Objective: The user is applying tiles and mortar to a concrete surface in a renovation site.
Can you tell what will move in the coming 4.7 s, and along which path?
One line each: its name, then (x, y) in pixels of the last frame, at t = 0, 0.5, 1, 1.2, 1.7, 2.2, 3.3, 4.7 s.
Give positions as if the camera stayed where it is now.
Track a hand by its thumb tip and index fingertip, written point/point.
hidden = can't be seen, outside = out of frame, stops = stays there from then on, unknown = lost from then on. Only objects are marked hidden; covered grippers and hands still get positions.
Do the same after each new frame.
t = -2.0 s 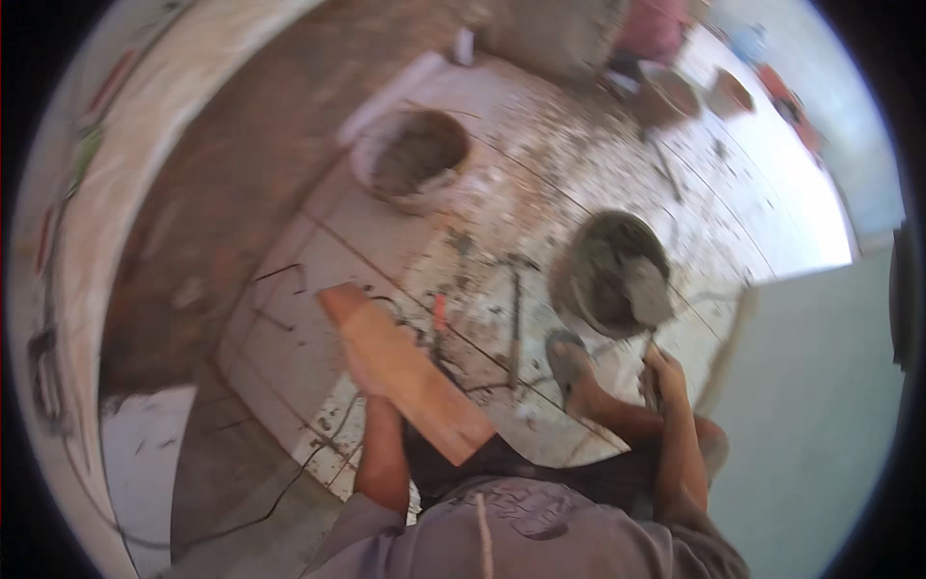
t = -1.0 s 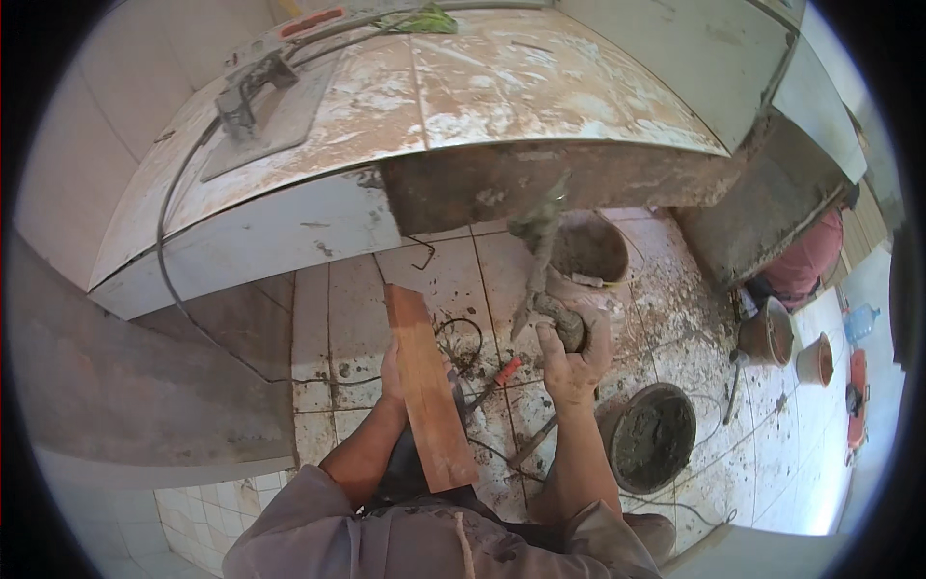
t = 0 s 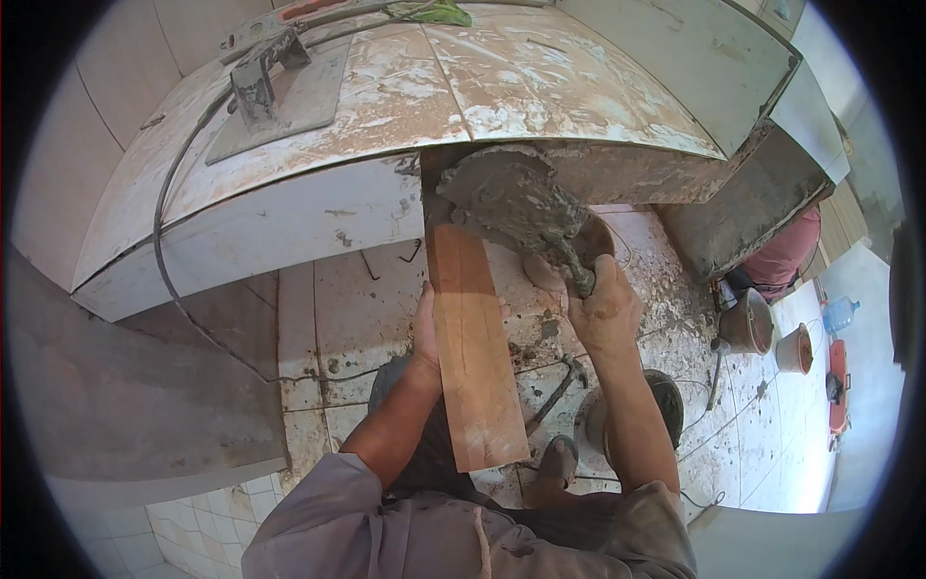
wooden plank: (475, 349) (470, 360) (473, 354) (475, 354) (470, 364) (462, 365) (482, 376) (481, 377)
mortar trowel: (524, 214) (520, 227) (551, 185) (581, 187) (546, 239) (532, 186) (561, 193) (558, 193)
left hand: (431, 281)/(486, 283) (425, 296)/(478, 296) (433, 292)/(488, 296) (433, 292)/(486, 294) (430, 299)/(479, 301) (422, 306)/(471, 304) (449, 311)/(495, 315) (450, 314)/(497, 321)
right hand: (571, 282)/(594, 274) (575, 293)/(606, 295) (649, 236)/(655, 220) (668, 228)/(679, 219) (618, 288)/(638, 293) (641, 228)/(643, 224) (656, 245)/(675, 233) (653, 235)/(664, 221)

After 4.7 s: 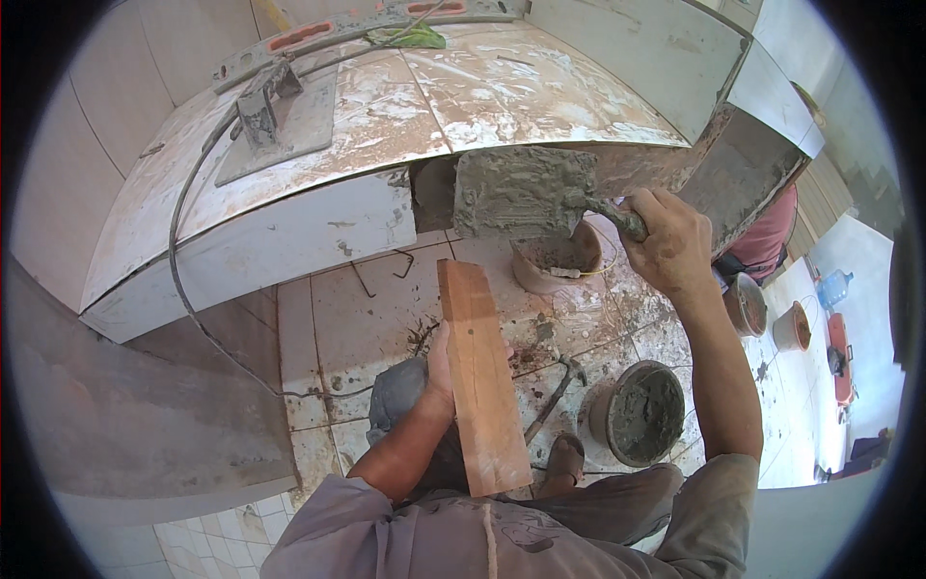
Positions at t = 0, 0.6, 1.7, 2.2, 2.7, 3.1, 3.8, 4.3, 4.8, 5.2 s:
wooden plank: (482, 378) (476, 383) (476, 377) (469, 380) (471, 387) (465, 386) (473, 380) (490, 382) (502, 360) (509, 358)
mortar trowel: (538, 195) (515, 197) (651, 416) (646, 410) (638, 410) (633, 415) (639, 415) (691, 449) (745, 464) (788, 469)
left hand: (448, 320)/(493, 324) (447, 320)/(491, 326) (456, 317)/(500, 326) (448, 328)/(488, 332) (441, 334)/(485, 339) (442, 331)/(481, 335) (455, 321)/(491, 327) (467, 320)/(510, 329) (517, 316)/(559, 320) (503, 331)/(520, 306)
right hand: (630, 225)/(639, 211) (611, 215)/(620, 203) (684, 450)/(689, 449) (660, 431)/(660, 429) (638, 438)/(637, 432) (633, 435)/(641, 439) (633, 445)/(633, 452) (663, 481)/(658, 484) (713, 487)/(706, 477) (741, 485)/(740, 465)

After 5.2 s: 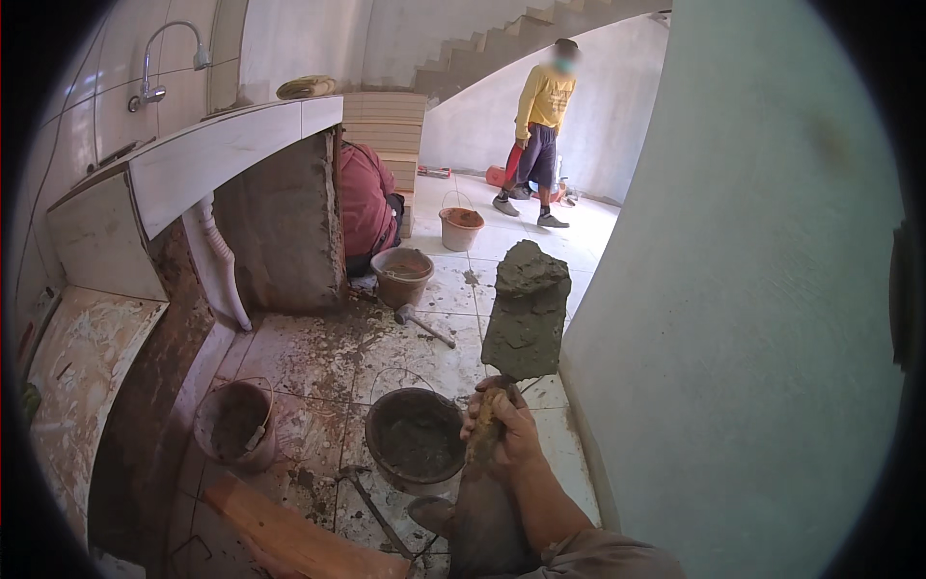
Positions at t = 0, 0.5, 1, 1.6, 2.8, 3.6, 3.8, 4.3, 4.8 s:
wooden plank: (297, 537) (308, 537) (285, 528) (270, 532) (282, 538) (268, 530) (265, 533) (277, 528) (275, 541)
mortar trowel: (521, 330) (407, 355) (287, 396) (176, 430) (177, 515) (201, 475) (224, 507) (203, 381) (186, 382)
left hand: (266, 531)/(257, 501) (253, 523)/(254, 498) (221, 518)/(238, 488) (206, 524)/(216, 492) (213, 521)/(225, 497) (207, 513)/(218, 482) (211, 511)/(225, 482) (215, 515)/(235, 485) (217, 535)/(234, 505)
right hand: (501, 397)/(484, 388) (405, 441)/(393, 422) (304, 467)/(296, 456) (230, 482)/(230, 460) (245, 540)/(236, 521) (263, 523)/(257, 501) (289, 544)/(272, 516) (232, 456)/(234, 437) (207, 440)/(213, 424)

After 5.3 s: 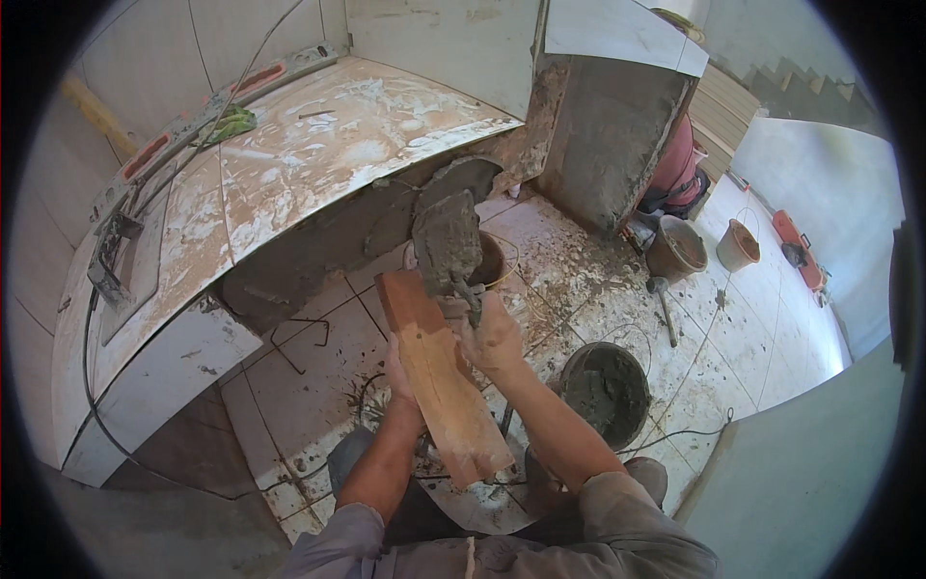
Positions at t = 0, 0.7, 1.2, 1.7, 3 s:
wooden plank: (440, 379) (443, 387) (427, 404) (431, 411) (418, 437)
mortar trowel: (450, 249) (473, 219) (414, 250) (511, 233) (354, 293)
left hand: (394, 333)/(423, 319) (399, 337)/(439, 328) (385, 356)/(411, 342) (385, 363)/(425, 354) (372, 383)/(398, 368)
right hand: (470, 318)/(484, 307) (482, 296)/(494, 288) (429, 335)/(440, 317) (498, 315)/(512, 308) (396, 376)/(404, 356)

